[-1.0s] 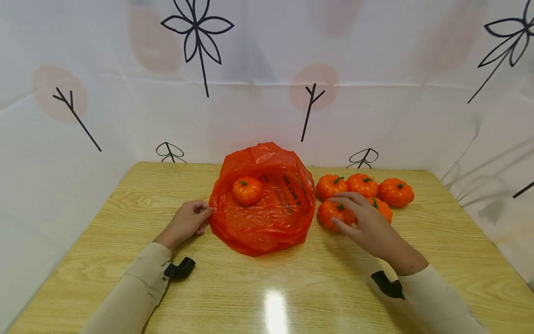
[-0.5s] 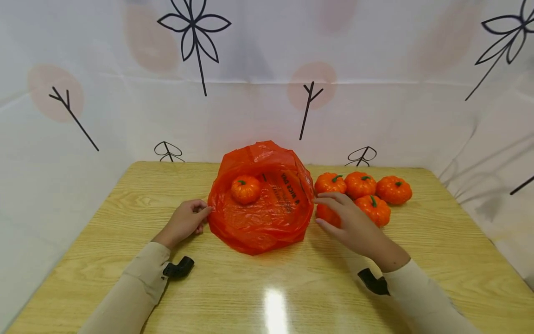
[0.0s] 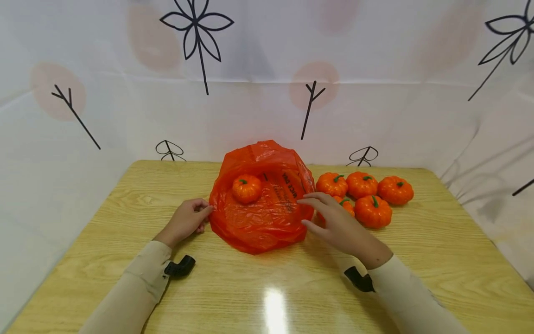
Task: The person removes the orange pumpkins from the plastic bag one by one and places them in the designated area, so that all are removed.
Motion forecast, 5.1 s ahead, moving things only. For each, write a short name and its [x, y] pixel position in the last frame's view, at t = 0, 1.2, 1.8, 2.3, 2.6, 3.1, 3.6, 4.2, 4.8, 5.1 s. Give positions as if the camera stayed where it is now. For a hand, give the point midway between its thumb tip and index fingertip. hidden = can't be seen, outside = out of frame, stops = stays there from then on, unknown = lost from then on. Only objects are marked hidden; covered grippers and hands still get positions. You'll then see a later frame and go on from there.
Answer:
right hand: [307, 214] [285, 210] [270, 206] [265, 193] [263, 188] [261, 185] [261, 184] [259, 186] stops

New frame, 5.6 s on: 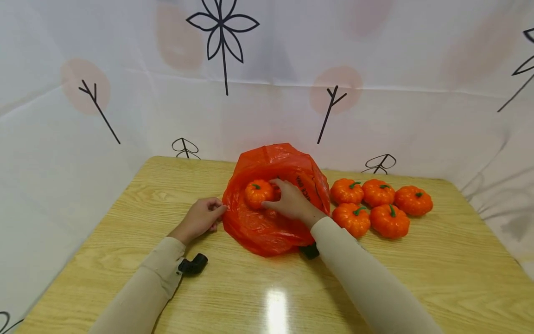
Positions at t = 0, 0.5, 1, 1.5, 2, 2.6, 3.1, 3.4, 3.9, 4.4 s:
small orange pumpkin: [259, 194] [262, 200] [263, 202] [266, 204] [271, 205] [274, 211] [275, 214] [280, 216] [287, 219] [296, 220]
right hand: [272, 193] [274, 198] [276, 201] [278, 205] [285, 206] [287, 212] [290, 216] [294, 218] [303, 221] [311, 223]

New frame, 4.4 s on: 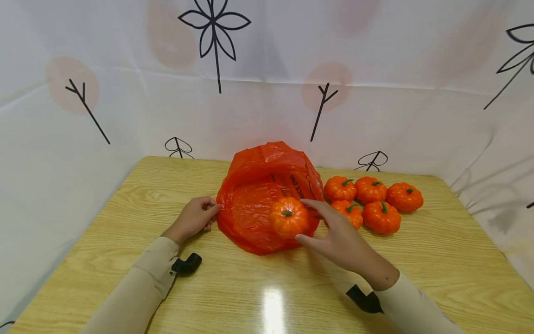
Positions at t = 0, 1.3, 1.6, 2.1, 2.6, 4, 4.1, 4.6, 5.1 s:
small orange pumpkin: [290, 217] [325, 230] [329, 234] [340, 247] [344, 254] [367, 254] [368, 254] [371, 249] [372, 247]
right hand: [305, 220] [342, 233] [346, 238] [356, 247] [362, 253] [386, 252] [387, 252] [391, 248] [391, 245]

